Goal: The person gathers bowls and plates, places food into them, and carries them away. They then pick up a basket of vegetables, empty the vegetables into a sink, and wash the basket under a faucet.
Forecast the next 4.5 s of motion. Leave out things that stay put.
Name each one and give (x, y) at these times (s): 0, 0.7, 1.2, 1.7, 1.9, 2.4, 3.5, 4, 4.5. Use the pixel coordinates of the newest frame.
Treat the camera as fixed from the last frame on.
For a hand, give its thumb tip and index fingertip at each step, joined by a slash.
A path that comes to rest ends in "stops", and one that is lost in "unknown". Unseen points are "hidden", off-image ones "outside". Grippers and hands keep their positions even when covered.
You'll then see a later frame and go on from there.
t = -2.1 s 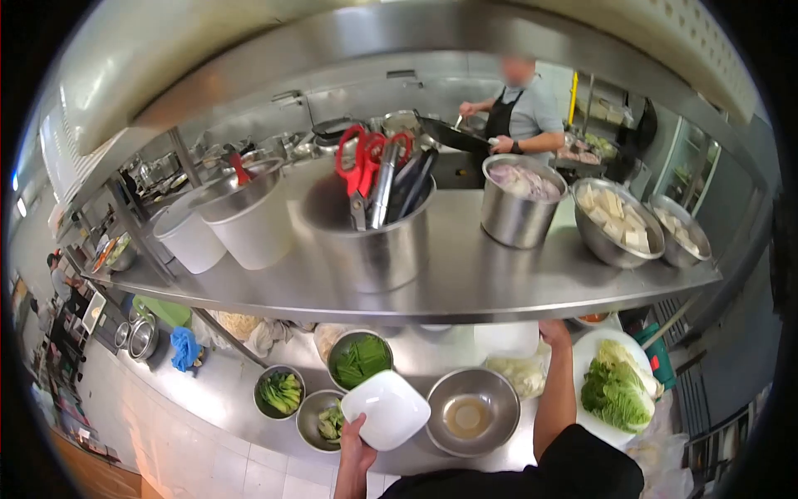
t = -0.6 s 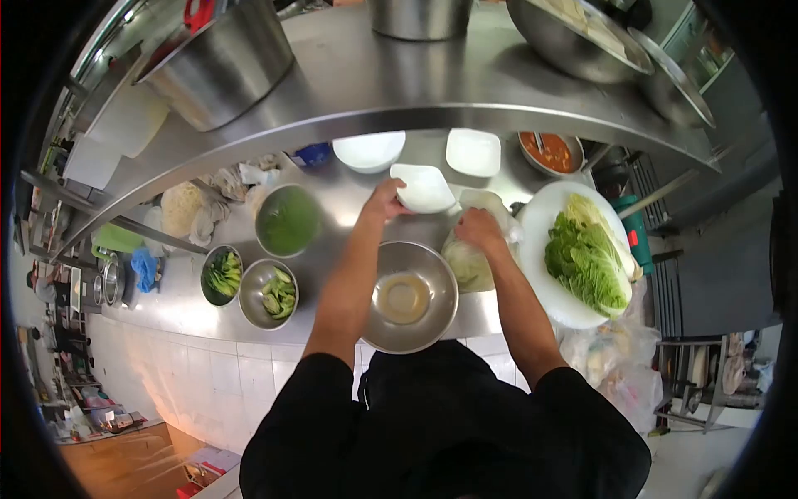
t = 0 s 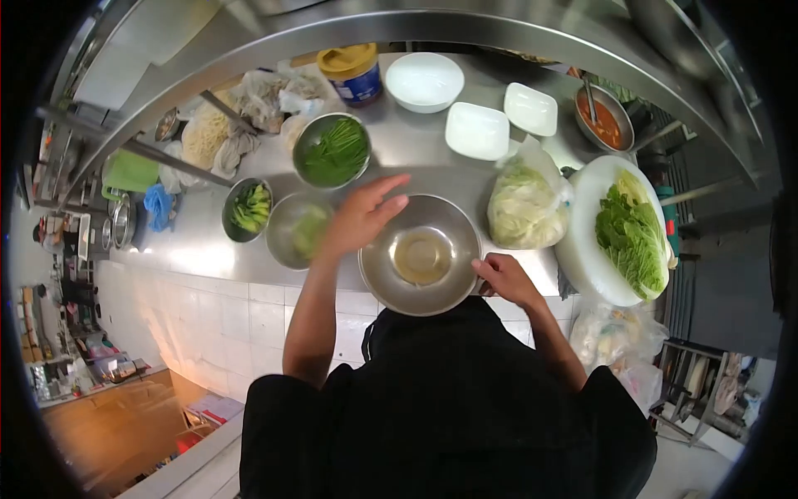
white oval plate: hidden hidden hidden hidden hidden hidden (141, 282) (162, 325) (196, 277)
left hand: (402, 199)/(404, 178) (224, 292)/(227, 291) (204, 262)/(206, 258) (165, 265)/(169, 263) (158, 252)/(162, 249) (154, 251)/(158, 247) (150, 292)/(152, 286) (172, 354)/(172, 349) (175, 294)/(191, 273)
right hand: (479, 260)/(484, 277) (362, 368)/(370, 374) (501, 223)/(503, 231) (305, 404)/(307, 402) (267, 415)/(269, 415) (226, 398)/(228, 398) (272, 409)/(275, 409) (331, 403)/(331, 400) (306, 232)/(309, 214)

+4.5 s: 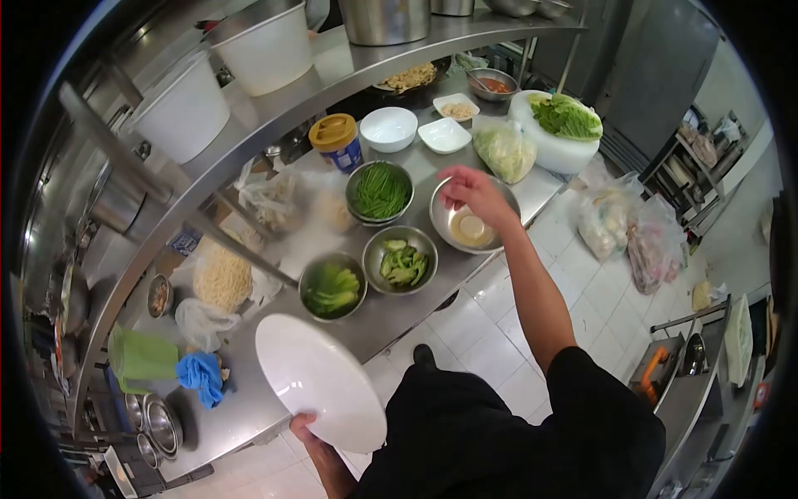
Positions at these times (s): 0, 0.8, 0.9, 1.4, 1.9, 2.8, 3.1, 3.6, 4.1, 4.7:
white oval plate: (320, 382) (401, 215) (409, 196) (391, 138) (396, 120) (384, 122) (380, 124) (366, 144) (373, 174) (422, 381)
large round white bowl: (388, 128) (392, 125) (394, 124) (438, 135) (513, 125) (583, 149) (596, 160) (603, 162) (580, 201) outside
left hand: (308, 417)/(308, 387) (396, 277)/(376, 258) (404, 253)/(381, 238) (380, 177)/(361, 168) (379, 142)/(361, 137) (374, 140)/(367, 134) (372, 143)/(365, 143) (353, 174)/(351, 165) (477, 201)/(454, 190) outside
right hand: (449, 191)/(440, 184) (394, 149)/(403, 139) (393, 146)/(402, 138) (451, 153)/(454, 150) (540, 159)/(543, 150) (599, 189)/(604, 180) (608, 202)/(615, 192) (612, 205)/(619, 193) (607, 239)/(609, 218) (454, 479)/(428, 484)

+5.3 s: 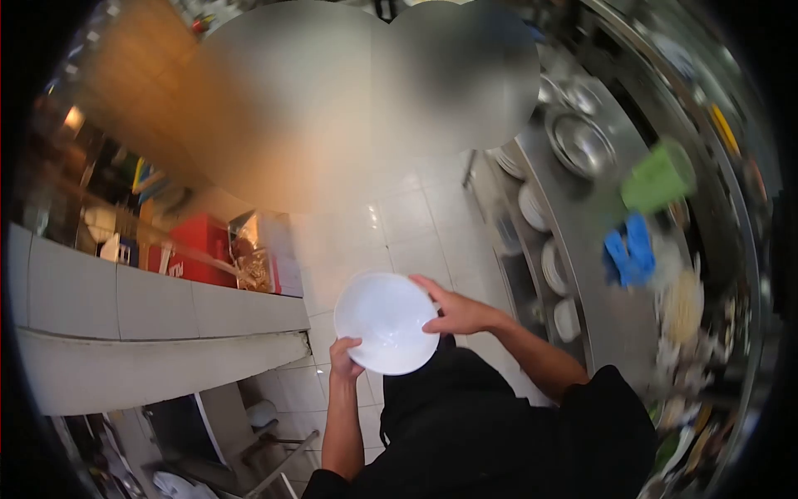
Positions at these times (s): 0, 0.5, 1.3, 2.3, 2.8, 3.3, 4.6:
large round white bowl: (388, 323) (336, 153) (323, 33) outside outside outside hidden
left hand: (358, 342)/(370, 317) (312, 162)/(323, 159) (309, 39)/(317, 43) outside outside (358, 25)/(356, 31) (351, 19)/(351, 23)
right hand: (430, 329)/(417, 281) (366, 142)/(359, 123) (341, 24)/(336, 20) outside outside outside (364, 13)/(368, 17)

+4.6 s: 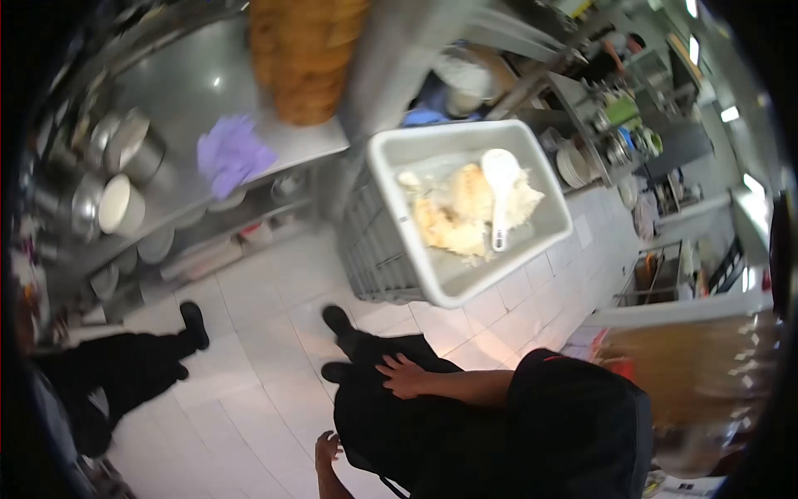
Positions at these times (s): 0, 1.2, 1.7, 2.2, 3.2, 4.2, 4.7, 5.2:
left hand: (334, 432)/(330, 427) (528, 276)/(518, 275) (606, 219)/(604, 219) (607, 216)/(603, 217) (662, 160)/(661, 160) (628, 127)/(627, 128) (633, 131)/(631, 132) (632, 133)/(629, 133)
right hand: (393, 392)/(384, 382) (593, 303)/(593, 300) (586, 320)/(582, 318) (637, 262)/(635, 261) (638, 229)/(636, 229) (653, 139)/(651, 138) (634, 121)/(632, 121) (632, 121)/(631, 123)

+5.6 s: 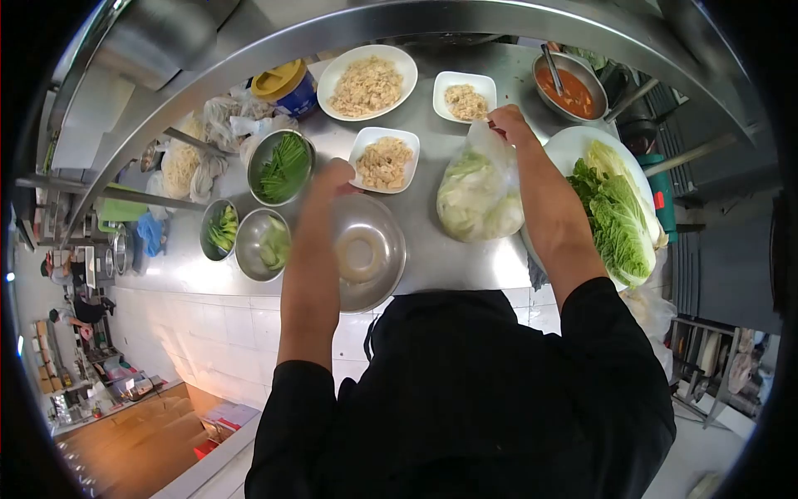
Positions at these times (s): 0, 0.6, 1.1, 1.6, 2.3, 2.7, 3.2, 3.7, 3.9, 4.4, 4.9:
white square bowl: (384, 160) (383, 160) (370, 154) (362, 143) (331, 136) (311, 189) (316, 233) (278, 301) (266, 347) (235, 383) (194, 379)
white square bowl: (464, 97) (463, 97) (462, 98) (462, 98) (461, 98) (463, 98) (461, 99) (436, 81) (378, 116) (216, 273) (156, 326)
left hand: (356, 175)/(356, 171) (356, 172)/(360, 173) (351, 165)/(353, 167) (347, 164)/(357, 165) (334, 173)/(343, 168) (329, 232)/(326, 217) (327, 269)/(320, 250) (298, 321)/(291, 301) (284, 365)/(283, 352) (261, 396)/(256, 383) (216, 394)/(214, 385)
right hand: (489, 114)/(488, 120) (487, 118)/(487, 119) (490, 114)/(489, 115) (491, 116)/(496, 115) (491, 108)/(491, 109) (486, 112)/(489, 117) (483, 117)/(482, 112) (471, 94)/(462, 87) (423, 119)/(413, 109) (235, 255)/(225, 248) (163, 305)/(161, 307)

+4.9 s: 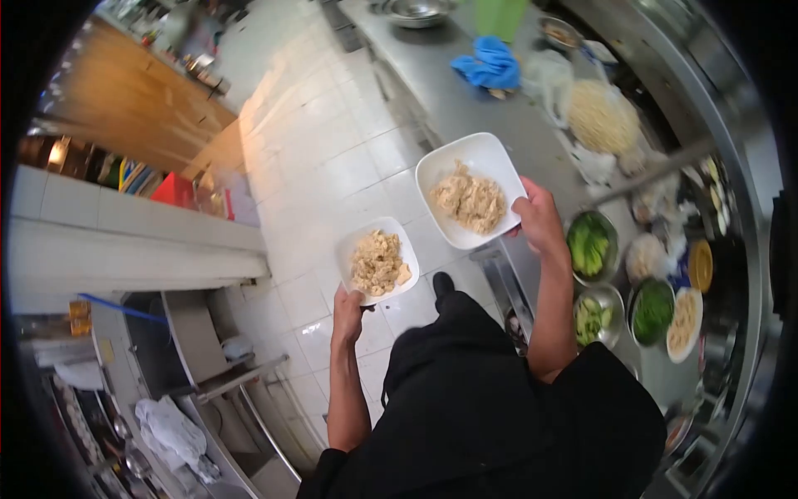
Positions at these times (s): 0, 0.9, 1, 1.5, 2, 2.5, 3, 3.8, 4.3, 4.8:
white square bowl: (378, 261) (294, 94) (298, 81) (278, 46) (293, 27) (327, 5) (377, 8) (420, 5) (422, 14) (450, 25)
white square bowl: (471, 190) (329, 41) (327, 32) (304, 8) outside outside (457, 21) (464, 27) (464, 27) hidden
small piece of cooked food: hidden hidden hidden hidden hidden hidden hidden (411, 12) (397, 13) outside
left hand: (362, 293)/(367, 276) (275, 108)/(283, 102) (279, 93)/(287, 87) (264, 53)/(268, 51) (276, 33)/(282, 32) (312, 5)/(318, 6) (364, 4)/(373, 5) (411, 3)/(417, 5) (415, 10)/(419, 14) (440, 24)/(444, 27)
right hand: (517, 203)/(500, 187) (358, 40)/(352, 39) (354, 32)/(349, 30) (323, 6)/(319, 8) outside outside (445, 24)/(449, 28) (409, 11)/(413, 13) (396, 12)/(398, 13) outside

